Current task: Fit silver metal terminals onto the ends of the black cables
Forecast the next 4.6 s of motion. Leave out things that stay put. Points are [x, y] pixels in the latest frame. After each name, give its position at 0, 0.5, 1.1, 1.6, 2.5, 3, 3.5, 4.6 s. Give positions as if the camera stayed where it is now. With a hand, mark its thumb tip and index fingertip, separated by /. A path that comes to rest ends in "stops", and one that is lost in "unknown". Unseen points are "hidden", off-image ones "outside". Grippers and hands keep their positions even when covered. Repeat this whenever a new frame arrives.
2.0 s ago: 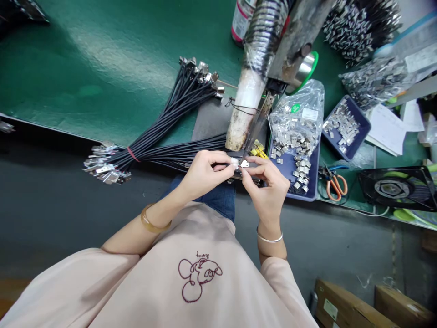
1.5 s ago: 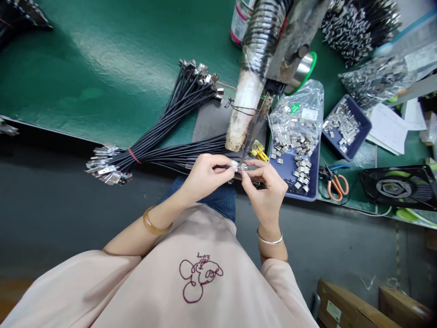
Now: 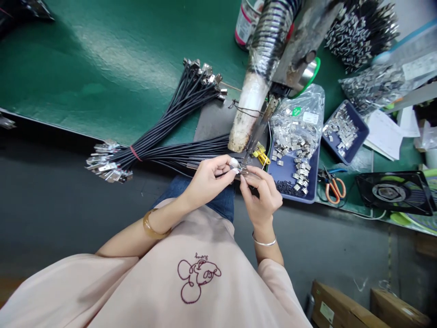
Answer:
black cable: [221, 174] [217, 178] [225, 198] [222, 177] [221, 181] [222, 175] stops
silver metal terminal: [243, 170] [244, 182] [242, 209] [246, 173] [246, 175] [243, 175] [241, 169] [243, 174]
left hand: [237, 172]/[237, 172] [236, 183]/[229, 195] [235, 207]/[232, 214] [237, 180]/[235, 181] [237, 182]/[237, 182] [237, 174]/[237, 179] [238, 169]/[239, 171] [238, 170]/[236, 175]
right hand: [244, 179]/[243, 182] [248, 184]/[249, 180] [274, 173]/[275, 176] [261, 178]/[264, 179] [250, 182]/[249, 179] [248, 182]/[247, 183] [246, 172]/[245, 176] [247, 178]/[247, 183]

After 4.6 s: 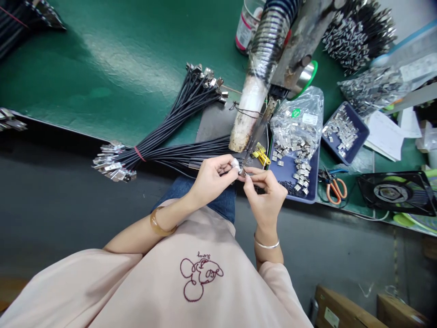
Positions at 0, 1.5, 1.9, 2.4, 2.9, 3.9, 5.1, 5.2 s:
black cable: hidden [221, 176] [223, 178] [222, 175] [222, 176] [223, 167] stops
left hand: [239, 169]/[236, 175] [240, 179]/[239, 182] [238, 184]/[238, 186] [241, 177]/[241, 179] [241, 179]/[241, 181] [239, 169]/[236, 175] stops

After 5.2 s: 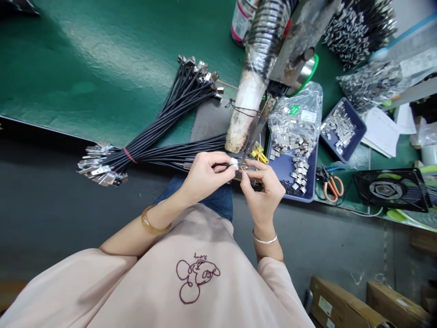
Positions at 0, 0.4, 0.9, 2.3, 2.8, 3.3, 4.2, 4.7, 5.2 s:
black cable: [219, 166] [220, 168] [219, 169] [215, 187] [218, 201] [220, 176] [220, 182] [219, 181] [220, 175]
silver metal terminal: [242, 166] [243, 170] [242, 170] [241, 179] [237, 218] [243, 178] [244, 173] [243, 179] [241, 172]
left hand: [235, 168]/[236, 174] [235, 172]/[236, 176] [233, 171]/[235, 177] [229, 188]/[230, 190] [229, 210]/[222, 218] [238, 184]/[235, 184] [234, 181]/[227, 183] [235, 181]/[234, 183] [236, 173]/[235, 178]
right hand: [244, 174]/[242, 176] [244, 178]/[244, 182] [243, 175]/[242, 180] [238, 189]/[236, 195] [269, 172]/[268, 173] [279, 173]/[279, 177] [245, 179]/[239, 185] [270, 187]/[273, 179] [244, 177]/[244, 181]

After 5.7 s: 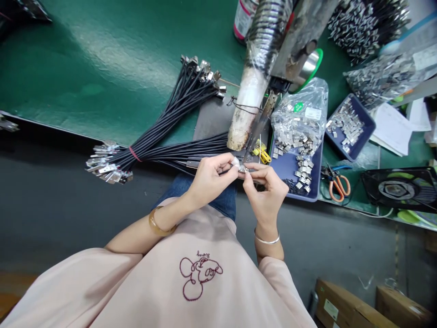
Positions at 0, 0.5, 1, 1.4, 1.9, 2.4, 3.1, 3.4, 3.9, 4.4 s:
black cable: [224, 170] [224, 191] hidden hidden hidden hidden hidden hidden hidden hidden
black cable: hidden hidden [214, 166] [228, 186] [221, 179] [220, 177] [221, 169] [222, 167] [222, 166] [223, 174]
silver metal terminal: [243, 169] [241, 196] hidden hidden hidden hidden hidden hidden hidden hidden
silver metal terminal: hidden hidden hidden [288, 178] [243, 173] [243, 171] [244, 166] [243, 165] [243, 164] [244, 176]
left hand: [239, 168]/[237, 174] [233, 194]/[231, 200] [233, 175]/[234, 179] [236, 187]/[236, 189] [240, 183]/[234, 184] [238, 177]/[235, 181] [239, 171]/[238, 174] [239, 168]/[239, 172] [239, 168]/[239, 172] [240, 176]/[236, 182]
right hand: [246, 174]/[245, 179] [302, 194]/[309, 191] [276, 160]/[273, 163] [288, 177]/[294, 184] [245, 178]/[243, 179] [244, 182]/[240, 180] [246, 179]/[244, 181] [245, 176]/[244, 180] [245, 176]/[243, 181] [248, 180]/[248, 182]

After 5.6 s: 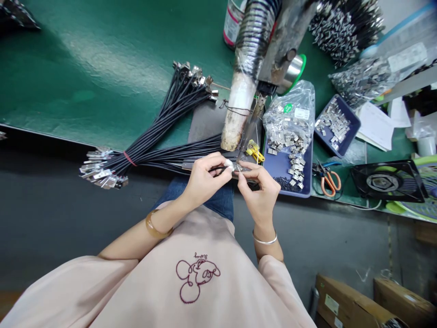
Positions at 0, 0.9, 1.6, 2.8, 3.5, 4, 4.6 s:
black cable: [216, 169] [218, 168] [215, 173] [218, 179] [223, 191] [217, 178] [219, 180]
silver metal terminal: [238, 168] [239, 168] [236, 170] [237, 175] [238, 198] [238, 172] [237, 175]
left hand: [230, 170]/[232, 174] [231, 170]/[231, 173] [232, 173]/[233, 172] [229, 178]/[228, 182] [235, 196]/[227, 201] [229, 178]/[226, 179] [231, 179]/[226, 182]
right hand: [240, 175]/[239, 178] [242, 176]/[240, 180] [241, 175]/[240, 179] [238, 179]/[239, 182] [267, 164]/[268, 166] [245, 172]/[247, 172] [240, 176]/[239, 178]

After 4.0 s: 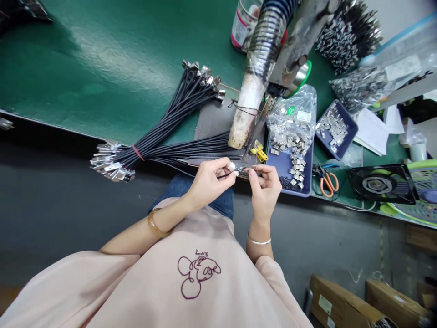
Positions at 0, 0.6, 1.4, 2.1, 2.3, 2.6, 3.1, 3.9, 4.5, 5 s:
black cable: [223, 175] [224, 177] [217, 176] [220, 177] [220, 172] [224, 168] [224, 166] [224, 194] hidden hidden
left hand: [234, 175]/[231, 176] [236, 176]/[231, 178] [235, 180]/[229, 186] [237, 180]/[234, 184] [238, 173]/[233, 178] [238, 169]/[236, 173] [238, 166]/[236, 171] [232, 197]/[234, 202] [229, 164]/[231, 169] [235, 175]/[232, 179]
right hand: [250, 170]/[251, 170] [245, 174]/[244, 175] [246, 182]/[246, 177] [262, 173]/[257, 169] [275, 177]/[277, 171] [246, 170]/[247, 175] [246, 168]/[245, 171] unknown

